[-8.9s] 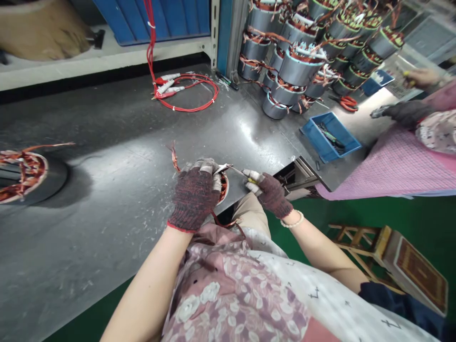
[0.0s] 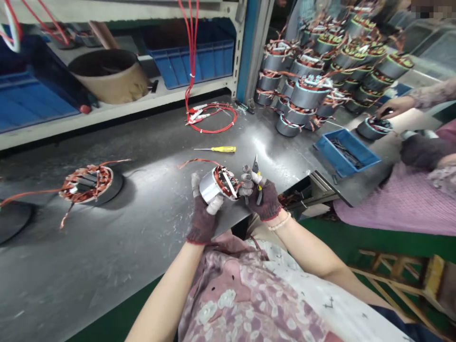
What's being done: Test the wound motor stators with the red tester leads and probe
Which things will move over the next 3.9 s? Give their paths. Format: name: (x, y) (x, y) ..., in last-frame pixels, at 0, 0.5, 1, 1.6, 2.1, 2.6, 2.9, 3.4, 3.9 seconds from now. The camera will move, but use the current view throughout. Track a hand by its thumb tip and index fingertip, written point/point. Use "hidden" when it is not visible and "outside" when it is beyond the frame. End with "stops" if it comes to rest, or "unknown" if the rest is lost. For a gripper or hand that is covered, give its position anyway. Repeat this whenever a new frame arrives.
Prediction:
copper-wound stator with white sleeves: hidden (230, 177) (230, 180) (230, 181) (228, 182) (229, 181) (229, 181) (221, 181) (214, 180)
yellow-handled needle-nose pliers: (256, 174) (278, 179) (256, 210) (253, 202) (257, 203) (255, 204) (258, 209) (306, 217) (308, 214)
right hand: (248, 174)/(248, 170) (270, 189)/(270, 176) (252, 219)/(246, 200) (257, 207)/(250, 188) (261, 209)/(256, 188) (260, 210)/(252, 192) (263, 217)/(256, 197) (301, 224)/(297, 211) (307, 224)/(301, 209)

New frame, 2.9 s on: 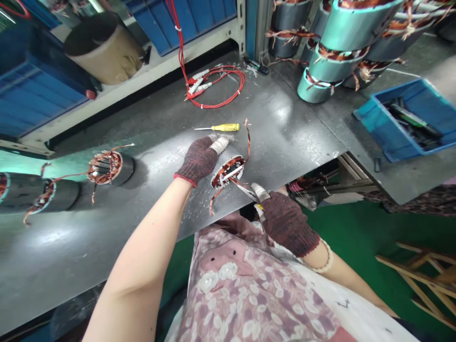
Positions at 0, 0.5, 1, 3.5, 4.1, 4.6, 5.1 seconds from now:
copper-wound stator with white sleeves: (224, 167) (215, 167) (206, 166) (189, 183) stops
yellow-handled needle-nose pliers: (255, 200) (318, 211) (319, 208) (225, 156) stops
red tester leads with clips: (207, 85) (207, 85) (207, 85) (215, 232) (241, 211) (243, 208) (236, 226)
right hand: (261, 208)/(254, 186) (310, 218)/(308, 202) (319, 219)/(314, 201) (202, 276)/(193, 227) (268, 179)/(273, 160) (263, 170)/(268, 159) (214, 251)/(201, 225)

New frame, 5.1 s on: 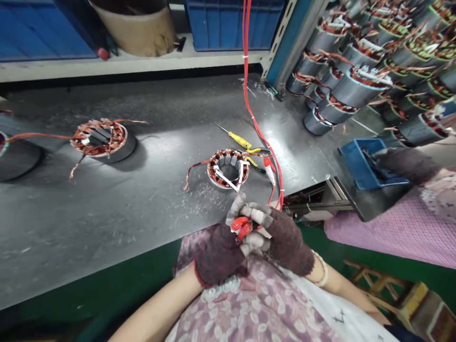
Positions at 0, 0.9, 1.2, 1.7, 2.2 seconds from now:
red tester leads with clips: (253, 224) (250, 217) (239, 207) (235, 204) (234, 205)
left hand: (253, 245)/(257, 236) (222, 222)/(224, 221) (209, 197)/(210, 203) (206, 203)/(213, 204) (208, 206)/(215, 203)

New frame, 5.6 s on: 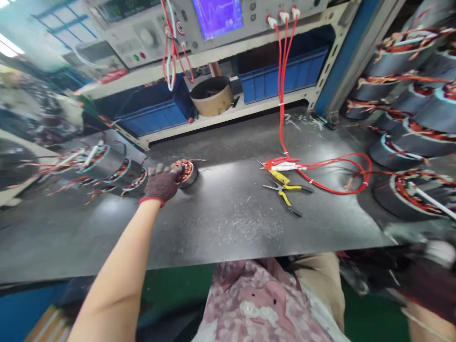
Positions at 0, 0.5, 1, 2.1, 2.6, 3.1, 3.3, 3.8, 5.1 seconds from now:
copper-wound stator with bare leads: (183, 174) (218, 200) (223, 203) (219, 205) (214, 212) (224, 209) (224, 209) (234, 209) (223, 211)
left hand: (173, 172)/(180, 168) (222, 219)/(217, 201) (227, 204)/(234, 198) (216, 229)/(218, 226) (195, 184)/(204, 181) (221, 211)/(225, 207) (219, 204)/(219, 204) (239, 207)/(242, 197) (210, 232)/(207, 211)

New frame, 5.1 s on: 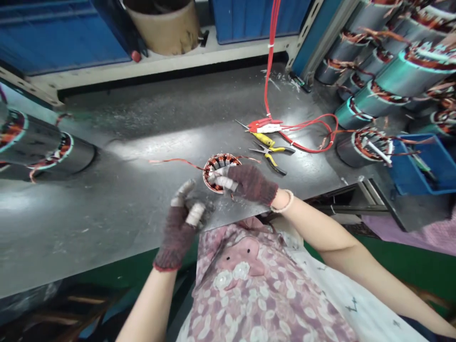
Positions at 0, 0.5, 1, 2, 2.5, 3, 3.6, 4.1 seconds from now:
copper-wound stator with bare leads: (222, 174) (226, 181) (237, 183) (239, 192) (220, 184) (217, 185) (238, 188) (239, 190)
left hand: (201, 202)/(191, 182) (239, 193)/(211, 160) (246, 193)/(223, 159) (252, 215)/(225, 171) (204, 185)/(214, 170) (197, 185)/(214, 173) unknown
right hand: (214, 186)/(207, 186) (254, 168)/(245, 164) (259, 192)/(254, 188) (265, 205)/(255, 201) (233, 191)/(228, 184) (227, 191)/(223, 186) (255, 196)/(260, 171) (255, 198)/(260, 174)

